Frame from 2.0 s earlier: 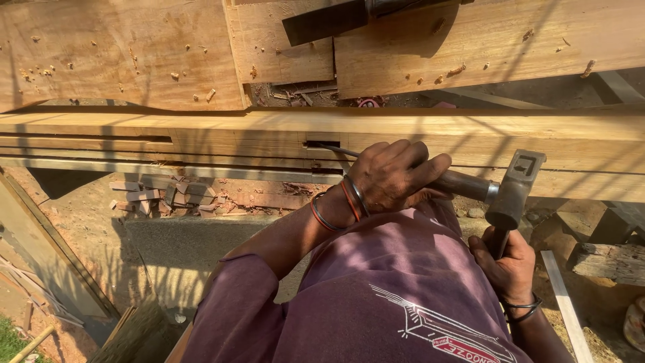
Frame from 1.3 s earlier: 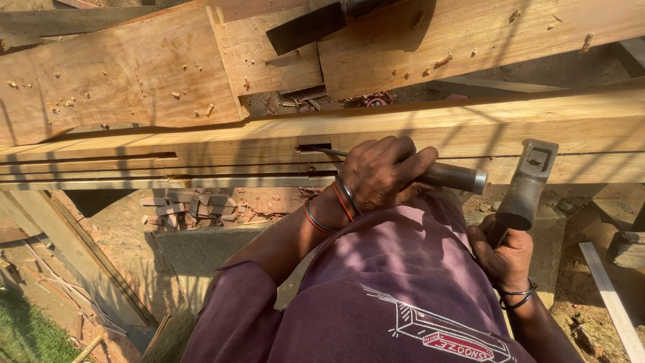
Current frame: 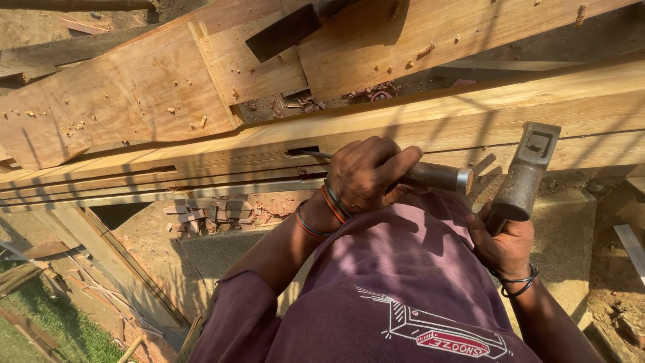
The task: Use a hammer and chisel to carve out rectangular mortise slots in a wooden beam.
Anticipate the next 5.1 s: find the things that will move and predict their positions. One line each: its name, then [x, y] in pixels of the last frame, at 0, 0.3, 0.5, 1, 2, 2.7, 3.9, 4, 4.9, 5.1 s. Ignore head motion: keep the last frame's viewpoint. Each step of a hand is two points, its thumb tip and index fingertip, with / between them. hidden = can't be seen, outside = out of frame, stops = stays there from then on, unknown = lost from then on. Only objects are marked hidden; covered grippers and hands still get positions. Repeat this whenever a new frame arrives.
steel claw hammer with black handle: [511, 205] [507, 205] [500, 206] [479, 201] [495, 197] [516, 199] [504, 199] [506, 202] [526, 210] [511, 207]
left hand: [419, 185]/[421, 149] [418, 185]/[421, 148] [414, 184]/[420, 147] [412, 184]/[419, 149] [414, 176]/[428, 153] [408, 180]/[426, 145] [415, 184]/[428, 148] [415, 182]/[427, 148] [406, 170]/[421, 144] [409, 170]/[420, 144]
right hand: [469, 216]/[476, 224] [468, 217]/[477, 218] [464, 217]/[474, 219] [462, 215]/[470, 210] [468, 211]/[476, 201] [478, 214]/[488, 215] [469, 216]/[482, 211] [470, 216]/[482, 211] [471, 218]/[479, 220] [476, 211]/[486, 208]

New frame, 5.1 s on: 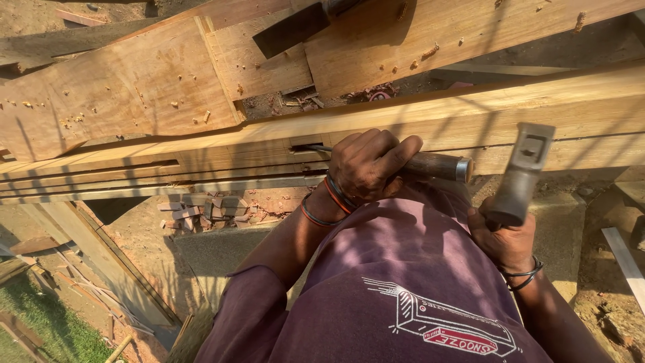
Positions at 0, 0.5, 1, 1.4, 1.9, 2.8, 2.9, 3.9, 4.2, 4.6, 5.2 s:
steel claw hammer with black handle: [508, 205] [483, 196] [481, 181] [531, 178] [525, 179] [533, 193] [533, 193] [475, 193] [479, 185] [507, 164] [432, 172]
narrow chisel with wooden handle: [395, 161] [390, 162] [387, 157] [396, 176] [386, 168] [386, 170] [386, 170] [376, 174] [375, 168] [385, 166] [258, 189]
left hand: [409, 166]/[419, 140] [411, 169]/[415, 137] [416, 182]/[400, 146] [420, 186]/[405, 161] [415, 191]/[396, 159] [413, 198]/[393, 163] [413, 199]/[392, 164] [400, 202]/[382, 168] [407, 200]/[384, 163] [414, 186]/[393, 153] [268, 182]/[264, 151]
right hand: [474, 209]/[484, 205] [465, 210]/[476, 202] [464, 201]/[474, 185] [489, 200]/[499, 201] [486, 204]/[498, 204] [484, 208]/[492, 218] [483, 209]/[493, 216] [466, 221]/[476, 204] [466, 210]/[478, 194] [484, 194]/[497, 193] [465, 184]/[479, 170]

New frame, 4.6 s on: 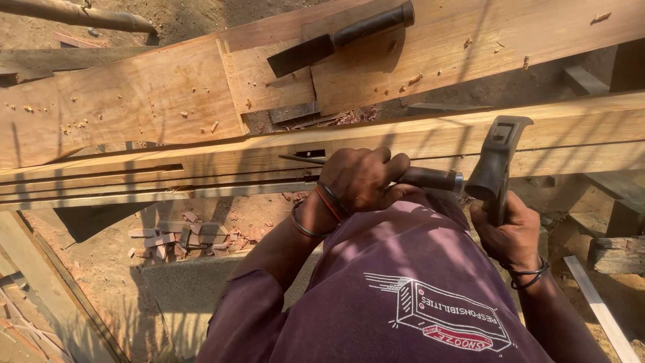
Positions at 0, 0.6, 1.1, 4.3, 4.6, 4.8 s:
steel claw hammer with black handle: [492, 182] [425, 185] [376, 175] [361, 170] [332, 143] [232, 96]
narrow chisel with wooden handle: [388, 172] [257, 192] [281, 217] hidden hidden [180, 197]
left hand: [414, 191]/[395, 162] [268, 186]/[267, 155] [288, 227]/[283, 196] unknown
right hand: [471, 208]/[482, 207] [454, 197]/[467, 185] [418, 182]/[418, 168] [400, 175]/[390, 155] [380, 156]/[380, 138] [294, 118]/[292, 95]

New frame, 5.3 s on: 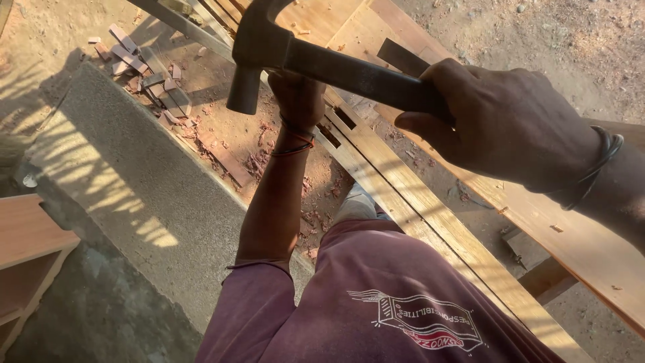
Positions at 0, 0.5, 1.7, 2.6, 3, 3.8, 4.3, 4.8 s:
steel claw hammer with black handle: [348, 74] [346, 81] [364, 93] [353, 88] [357, 92] [444, 172] [425, 204] [426, 201]
narrow chisel with wooden handle: [287, 81] [287, 88] hidden hidden hidden [276, 58] [276, 46] [281, 54]
left hand: [322, 62]/[320, 72] [314, 69]/[311, 75] [317, 75]/[313, 82] [308, 70]/[304, 77] [314, 69]/[310, 78] [228, 39]/[273, 46] [236, 39]/[280, 38] [244, 49]/[283, 46]
right hand: [410, 132]/[440, 103] [402, 121]/[428, 97] [408, 134]/[434, 111] [401, 133]/[425, 115] [405, 136]/[427, 119] [470, 218]/[483, 199] [457, 238]/[466, 221] [454, 233]/[463, 220]

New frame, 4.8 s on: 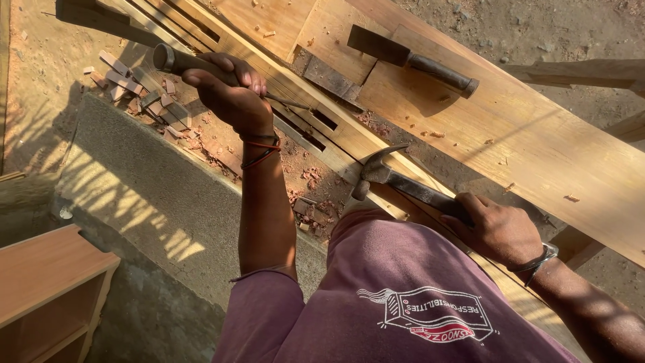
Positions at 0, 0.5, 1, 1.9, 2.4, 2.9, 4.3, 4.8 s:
steel claw hammer with black handle: [416, 191] [416, 190] [414, 190] [414, 189] [413, 189] [413, 188] [297, 110] [288, 118]
narrow chisel with wooden handle: [227, 78] [226, 85] [221, 89] [220, 87] [218, 86] [222, 90] [258, 105] hidden
left hand: [185, 84]/[229, 67] [190, 92]/[230, 73] [186, 101]/[228, 76] [186, 98]/[226, 74] [191, 96]/[225, 74] [196, 105]/[232, 78] [247, 111]/[267, 84] [256, 103]/[278, 86]
right hand: [448, 221]/[457, 204] [447, 222]/[458, 203] [445, 221]/[455, 200] [446, 222]/[456, 203] [445, 222]/[457, 202] [446, 217]/[455, 199] [361, 152]/[352, 92] [369, 175]/[367, 114]

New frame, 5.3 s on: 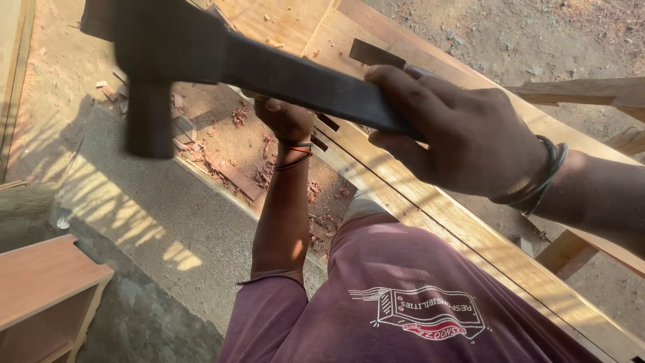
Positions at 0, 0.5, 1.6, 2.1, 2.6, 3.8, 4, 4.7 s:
steel claw hammer with black handle: [287, 78] [284, 87] [330, 103] [403, 131] [416, 186] stops
narrow chisel with wooden handle: hidden hidden [282, 111] [259, 74] [236, 55] [234, 68] stops
left hand: [269, 103]/[288, 84] [268, 104]/[288, 87] [282, 108]/[297, 109] [247, 82]/[275, 68] [198, 47]/[240, 49] [200, 70]/[237, 57] [199, 70]/[237, 57] [205, 73]/[238, 59]
right hand: [377, 145]/[382, 85] [371, 156]/[377, 94] [390, 149]/[381, 101] [436, 182]/[437, 141] [480, 198]/[450, 193] [441, 225]/[441, 188] stops

